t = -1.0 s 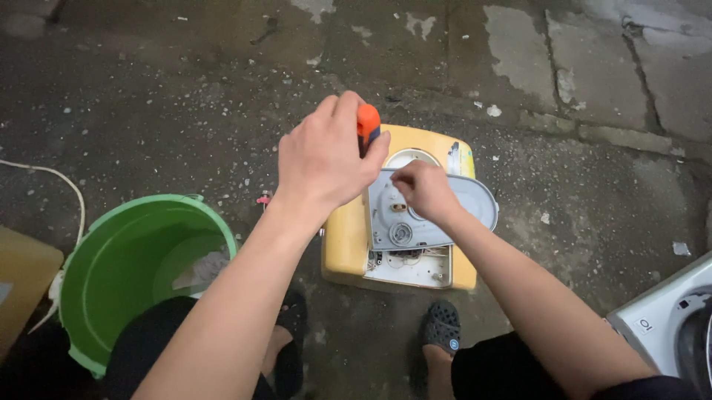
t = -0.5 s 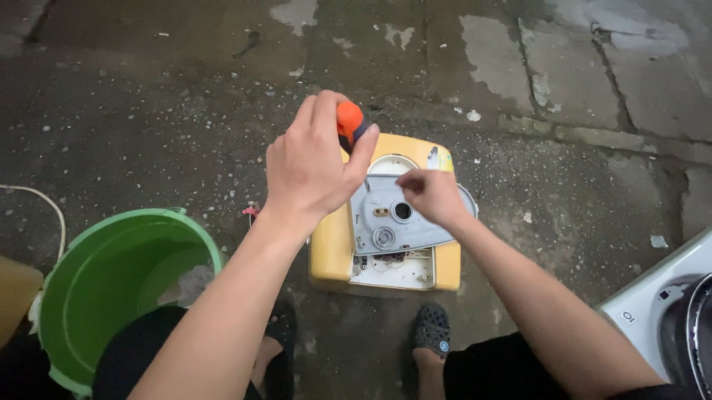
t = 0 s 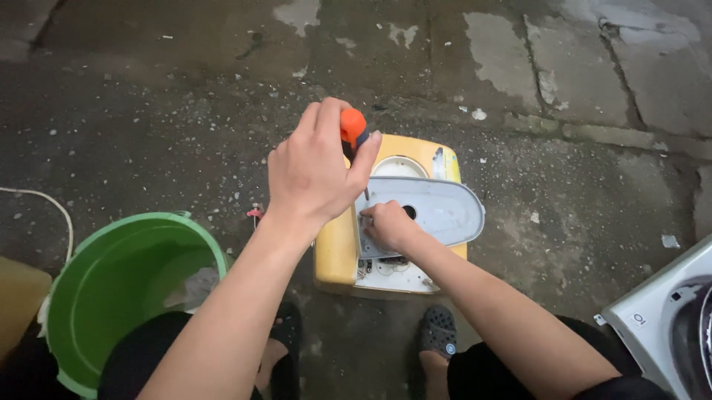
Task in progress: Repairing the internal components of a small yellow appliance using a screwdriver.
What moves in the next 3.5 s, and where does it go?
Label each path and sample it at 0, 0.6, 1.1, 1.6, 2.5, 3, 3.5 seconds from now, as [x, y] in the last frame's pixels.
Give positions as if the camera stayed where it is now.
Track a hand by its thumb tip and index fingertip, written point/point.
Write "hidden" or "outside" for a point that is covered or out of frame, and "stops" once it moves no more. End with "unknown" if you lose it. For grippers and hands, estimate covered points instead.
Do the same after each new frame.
orange and blue screwdriver: [357, 142] [345, 141] [335, 137] [338, 134] [330, 135] [329, 133] [381, 176]
small whitish part: hidden hidden hidden hidden hidden [369, 209] [412, 168]
left hand: [372, 142]/[347, 124] [361, 138]/[333, 121] [347, 121]/[317, 107] [350, 121]/[320, 109] [342, 125]/[313, 116] [343, 122]/[315, 114] [390, 187]/[398, 159]
right hand: [368, 229]/[362, 219] [374, 227]/[372, 228] [406, 163]/[402, 169] [390, 167]/[388, 179] [372, 210]/[370, 198] [368, 209]/[374, 212] [416, 168]/[409, 173]

